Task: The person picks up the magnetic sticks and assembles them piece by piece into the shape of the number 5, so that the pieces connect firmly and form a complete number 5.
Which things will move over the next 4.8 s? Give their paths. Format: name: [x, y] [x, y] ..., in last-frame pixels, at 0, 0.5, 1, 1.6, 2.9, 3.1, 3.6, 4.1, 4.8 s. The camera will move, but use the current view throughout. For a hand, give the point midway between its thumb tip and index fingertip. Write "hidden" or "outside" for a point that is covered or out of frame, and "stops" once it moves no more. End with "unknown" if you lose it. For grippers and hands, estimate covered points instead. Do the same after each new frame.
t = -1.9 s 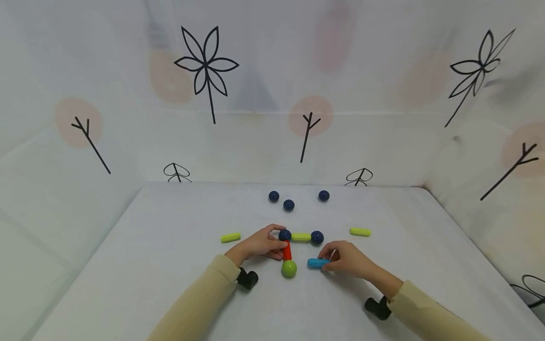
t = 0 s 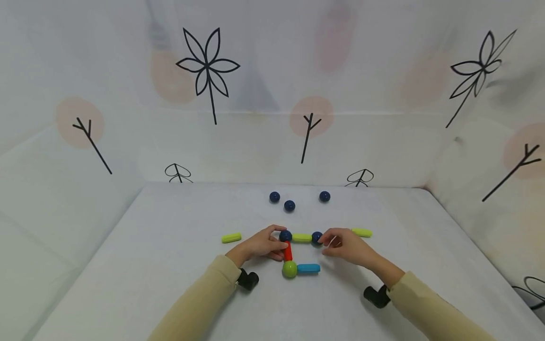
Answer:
dark blue magnetic ball: [324, 197] [324, 197] [324, 197] [324, 197] [327, 211] [329, 216] [331, 228] [333, 240] [328, 259]
right hand: [329, 250] [333, 241] [337, 232] [336, 217] [335, 212] [338, 217] [340, 229] [342, 243] [337, 261]

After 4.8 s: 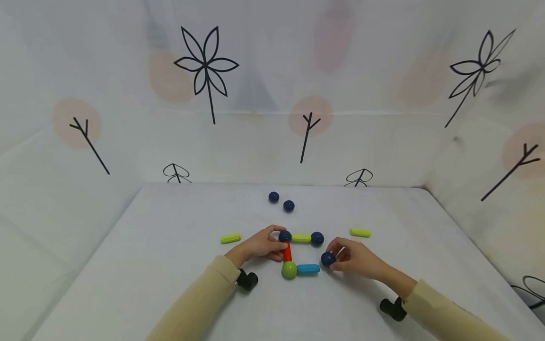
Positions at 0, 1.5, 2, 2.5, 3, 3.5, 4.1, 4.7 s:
yellow-green magnetic stick: [360, 232] [360, 232] [361, 232] [362, 234] [359, 244] [353, 254] [344, 272] [333, 283]
right hand: [337, 261] [357, 242] [369, 237] [372, 238] [365, 242] [356, 252] [347, 264] [335, 271]

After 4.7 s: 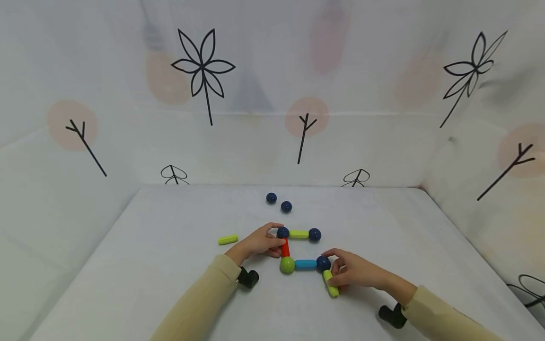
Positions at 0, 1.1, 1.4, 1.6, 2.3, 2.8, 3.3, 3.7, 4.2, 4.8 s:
dark blue magnetic ball: [286, 207] [286, 207] [286, 207] [286, 207] [286, 208] [286, 211] [291, 224] [297, 242] [313, 273] [322, 309]
left hand: [291, 236] [290, 219] [290, 212] [292, 209] [295, 206] [293, 211] [298, 224] [304, 244] [318, 275] [328, 307]

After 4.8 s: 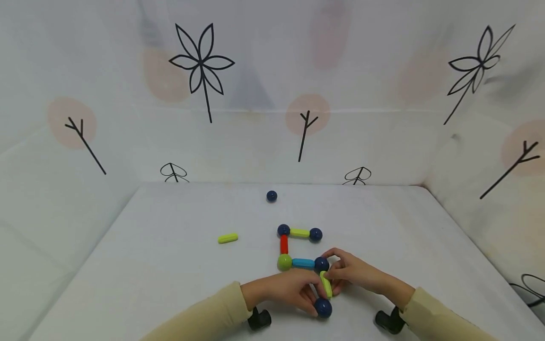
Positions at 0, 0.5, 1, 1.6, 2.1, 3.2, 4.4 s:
yellow-green magnetic stick: [228, 238] [228, 238] [228, 238] [228, 238] [228, 238] [244, 250] [290, 290]
left hand: [328, 307] [325, 299] [290, 273] [261, 252] [242, 237] [254, 252] [302, 293]

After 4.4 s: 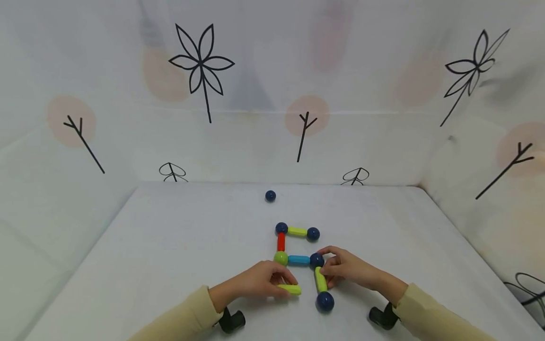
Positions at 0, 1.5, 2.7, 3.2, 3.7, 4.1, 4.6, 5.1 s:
yellow-green magnetic stick: [289, 289] [302, 301] stops
dark blue magnetic ball: [270, 196] [270, 196] [270, 196] [270, 196] [271, 196] [269, 204] [262, 217] [273, 245]
left hand: [301, 292] [312, 297] [280, 219] [278, 201] [280, 194] [282, 203] [275, 218] [285, 247]
right hand: [325, 263] [328, 292] stops

